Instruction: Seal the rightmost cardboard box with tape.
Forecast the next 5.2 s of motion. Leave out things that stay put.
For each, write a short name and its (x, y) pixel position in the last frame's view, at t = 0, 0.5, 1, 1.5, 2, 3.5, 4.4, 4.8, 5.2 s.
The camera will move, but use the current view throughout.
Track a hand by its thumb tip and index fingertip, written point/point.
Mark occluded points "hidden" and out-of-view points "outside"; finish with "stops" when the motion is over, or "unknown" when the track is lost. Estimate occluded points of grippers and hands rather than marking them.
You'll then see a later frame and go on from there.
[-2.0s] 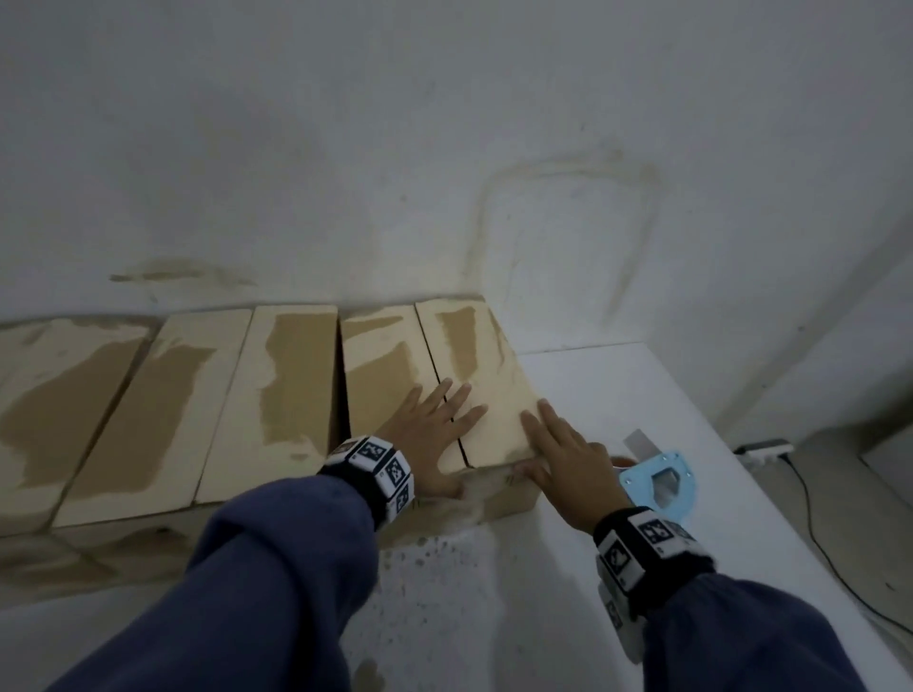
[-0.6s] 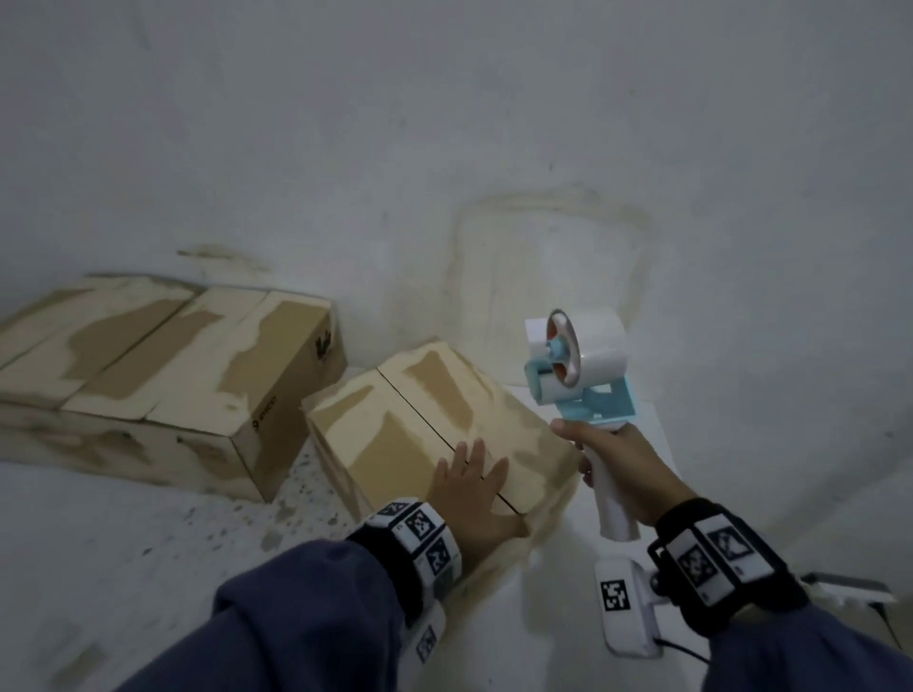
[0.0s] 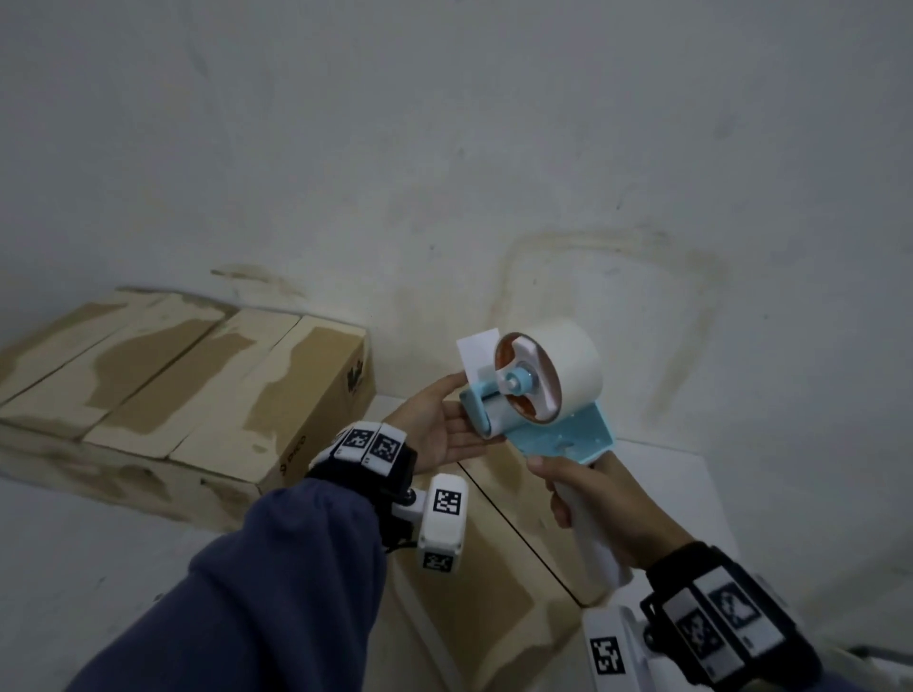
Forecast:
small cardboard box: (499, 556) (499, 556) (499, 556) (499, 556) (499, 556) (474, 531) (454, 507) (457, 502) (460, 500)
blue tape dispenser with tape roll: (542, 407) (527, 406) (488, 404) (461, 401) (455, 405) (569, 556) (633, 610) (637, 598) (679, 628)
left hand: (471, 374)/(498, 418) (468, 413)/(481, 416) (410, 378)/(407, 382) unknown
right hand: (533, 468)/(531, 461) (507, 478)/(519, 471) (487, 480)/(493, 468) (468, 476)/(476, 466) (463, 476)/(471, 466) (563, 623)/(575, 634) (626, 670)/(622, 652) (621, 654)/(623, 631) (663, 690)/(664, 663)

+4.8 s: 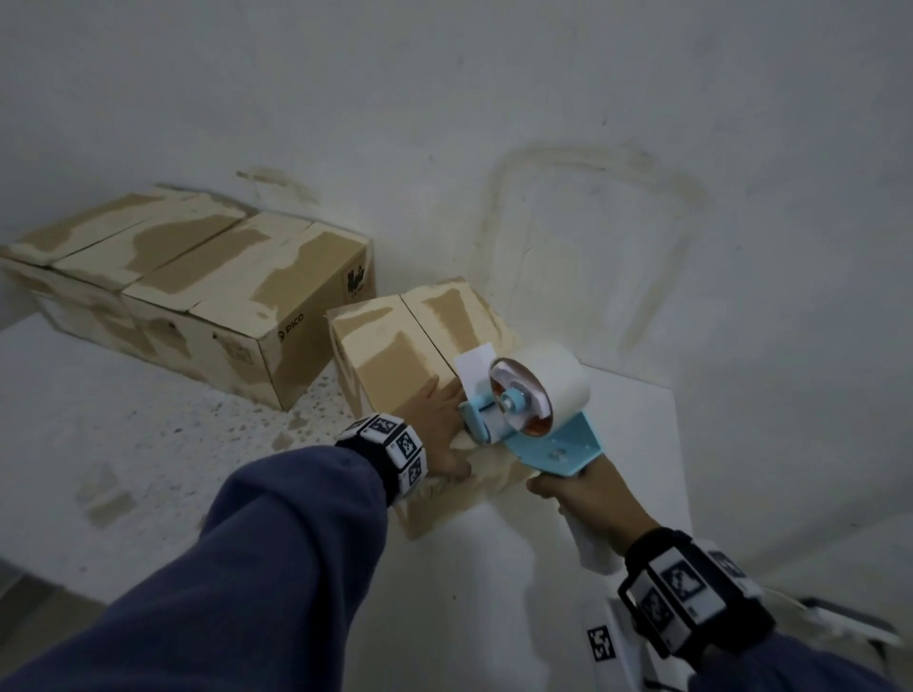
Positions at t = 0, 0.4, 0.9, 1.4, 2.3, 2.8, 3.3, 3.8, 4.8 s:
small cardboard box: (428, 385) (431, 382) (446, 380) (444, 374) (472, 399) (448, 403) (439, 407) stops
blue tape dispenser with tape roll: (534, 417) (557, 438) (580, 484) (563, 482) (625, 413) (529, 331) (461, 319) (444, 326) (433, 393)
left hand: (473, 471)/(492, 396) (473, 467)/(494, 400) (504, 448)/(528, 409) (497, 433)/(497, 384) (512, 480)/(519, 418) (405, 408)/(442, 389) (398, 312)/(415, 329) (383, 342)/(390, 350) (338, 329)/(323, 293)
right hand: (530, 485)/(535, 468) (557, 510)/(562, 492) (569, 556)/(581, 543) (560, 555)/(569, 541) (606, 491)/(620, 487) (517, 409)/(528, 400) (445, 390)/(454, 377) (424, 395)/(432, 382) (412, 440)/(431, 442)

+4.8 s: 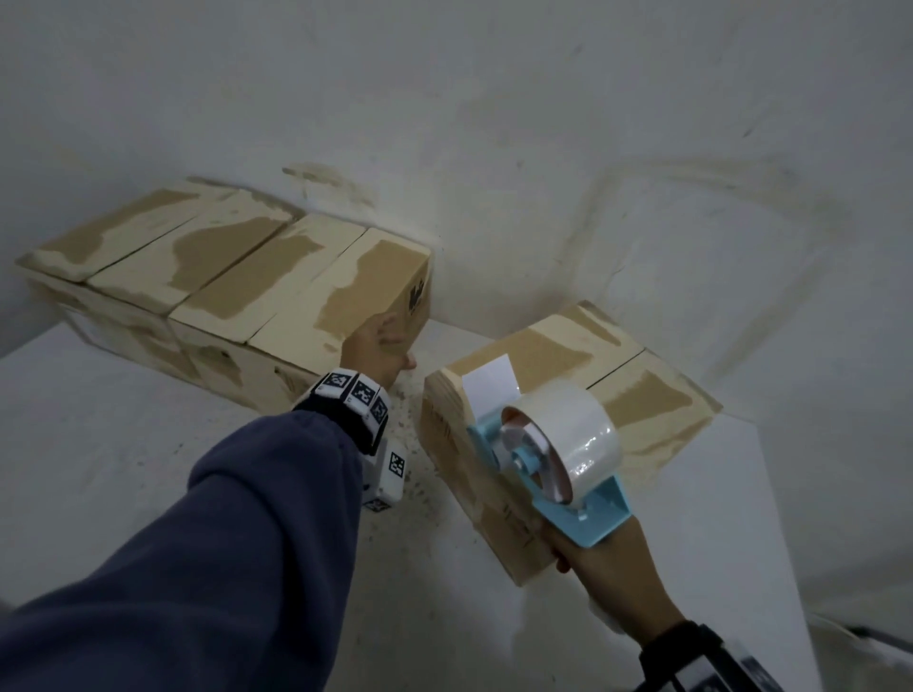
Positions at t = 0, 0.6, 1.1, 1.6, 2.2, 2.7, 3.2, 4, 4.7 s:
small cardboard box: (564, 407) (564, 407) (593, 429) (596, 441) (602, 445) (624, 472) (624, 466) (621, 482) (616, 475)
blue tape dispenser with tape roll: (552, 464) (560, 465) (557, 462) (648, 572) (635, 549) (691, 610) (648, 589) (741, 534) (767, 403)
left hand: (414, 364)/(394, 320) (409, 380)/(414, 381) (480, 425)/(468, 370) (508, 448)/(459, 366) (524, 492)/(521, 424) (551, 490)/(525, 424) (553, 514)/(547, 455) (531, 539)/(533, 456) (530, 527)/(565, 475)
right hand: (536, 526)/(550, 523) (539, 528)/(556, 528) (538, 530)/(555, 521) (641, 668)/(658, 658) (635, 647)/(652, 635) outside (643, 686)/(661, 679) (712, 621)/(758, 638) (723, 481)/(748, 487)

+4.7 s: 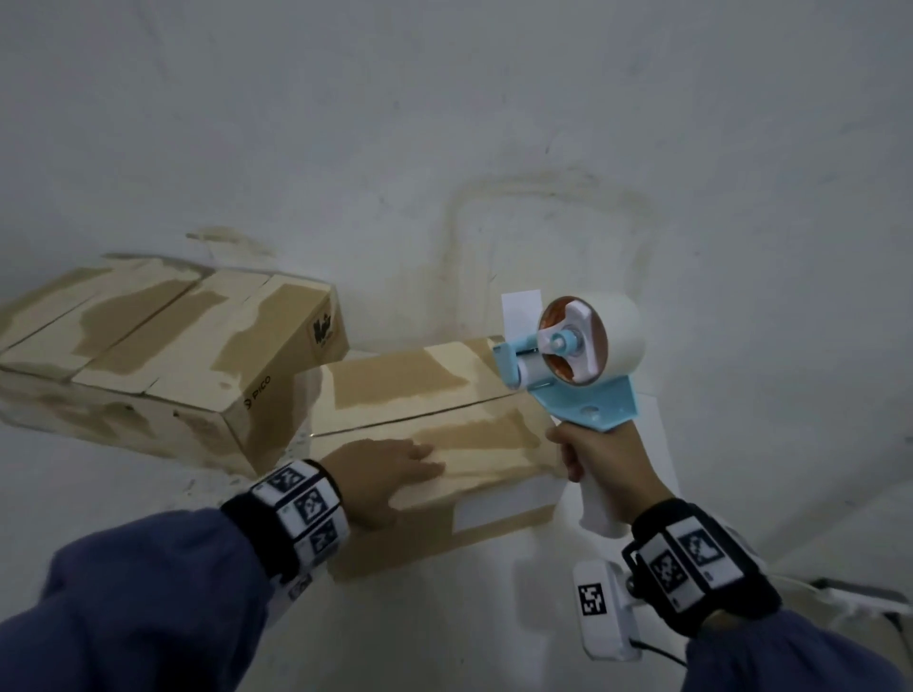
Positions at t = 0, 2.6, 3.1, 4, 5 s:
small cardboard box: (435, 442) (456, 449) (468, 459) (417, 425) (419, 434)
blue tape dispenser with tape roll: (573, 364) (559, 391) (597, 417) (614, 448) (634, 512)
left hand: (402, 511)/(439, 461) (512, 368)/(505, 337) (515, 375)/(505, 338) (541, 477)/(541, 402) (571, 464)/(560, 417)
right hand: (554, 438)/(567, 438) (531, 440)/(544, 440) (573, 483)/(591, 466) (592, 519)/(603, 512) (616, 597)/(625, 592)

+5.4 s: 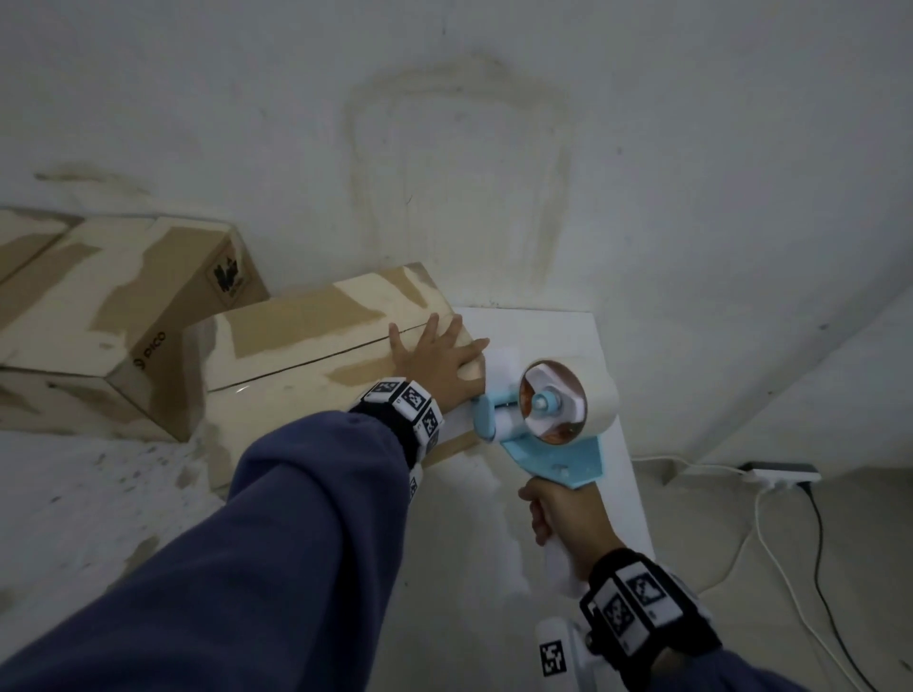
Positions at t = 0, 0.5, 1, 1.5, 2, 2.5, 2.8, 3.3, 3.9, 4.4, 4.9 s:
small cardboard box: (328, 371) (336, 371) (341, 364) (359, 348) (361, 350) (345, 352) (346, 349) (354, 352) (363, 352) (374, 352) (376, 356)
blue tape dispenser with tape roll: (552, 424) (554, 425) (556, 467) (416, 540) (376, 531) stops
left hand: (485, 379)/(486, 341) (493, 379)/(486, 339) (493, 392)/(489, 341) (461, 394)/(451, 319) (292, 363)/(277, 317) (286, 359)/(263, 312) (278, 349)/(249, 304) (261, 328)/(263, 297) (272, 321)/(275, 277) (285, 266)/(286, 283) (292, 264)/(307, 267)
right hand: (525, 502)/(541, 499) (529, 510)/(538, 501) (562, 561)/(561, 527) (466, 524)/(443, 494) (395, 508)/(380, 463) (431, 360)/(463, 344) (452, 359)/(476, 344) (477, 366)/(478, 348) (483, 325)/(473, 316) (482, 277)/(479, 273) (476, 276)/(461, 278)

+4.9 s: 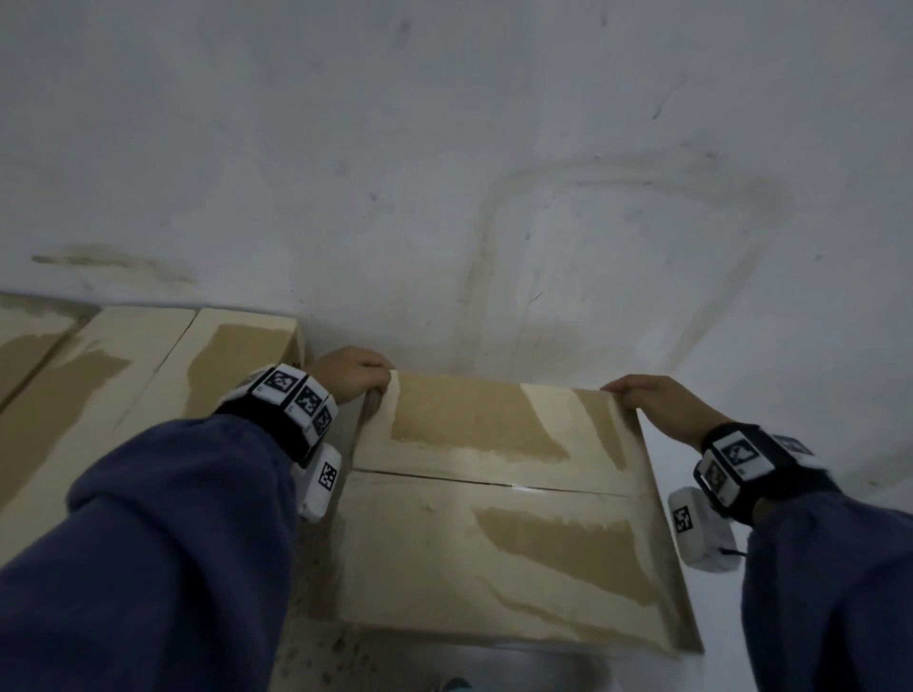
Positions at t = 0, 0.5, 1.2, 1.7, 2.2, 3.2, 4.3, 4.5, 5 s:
small cardboard box: (502, 507) (499, 504) (502, 524) (504, 490) (502, 480) (510, 493) (510, 499) (510, 511) (505, 490)
left hand: (385, 380)/(398, 376) (381, 415)/(381, 375) (377, 488)/(356, 443) (390, 452)/(359, 416) (389, 504)/(377, 441) (330, 545)/(341, 545) (353, 528)/(361, 530) (346, 549)/(345, 580) (382, 490)/(374, 447)
right hand: (624, 399)/(598, 396) (625, 423)/(608, 413) (662, 541)/(634, 497) (648, 498)/(624, 465) (665, 500)/(645, 481) (690, 585)/(678, 574) (687, 557)/(682, 605) (677, 568)/(698, 612) (644, 514)/(629, 488)

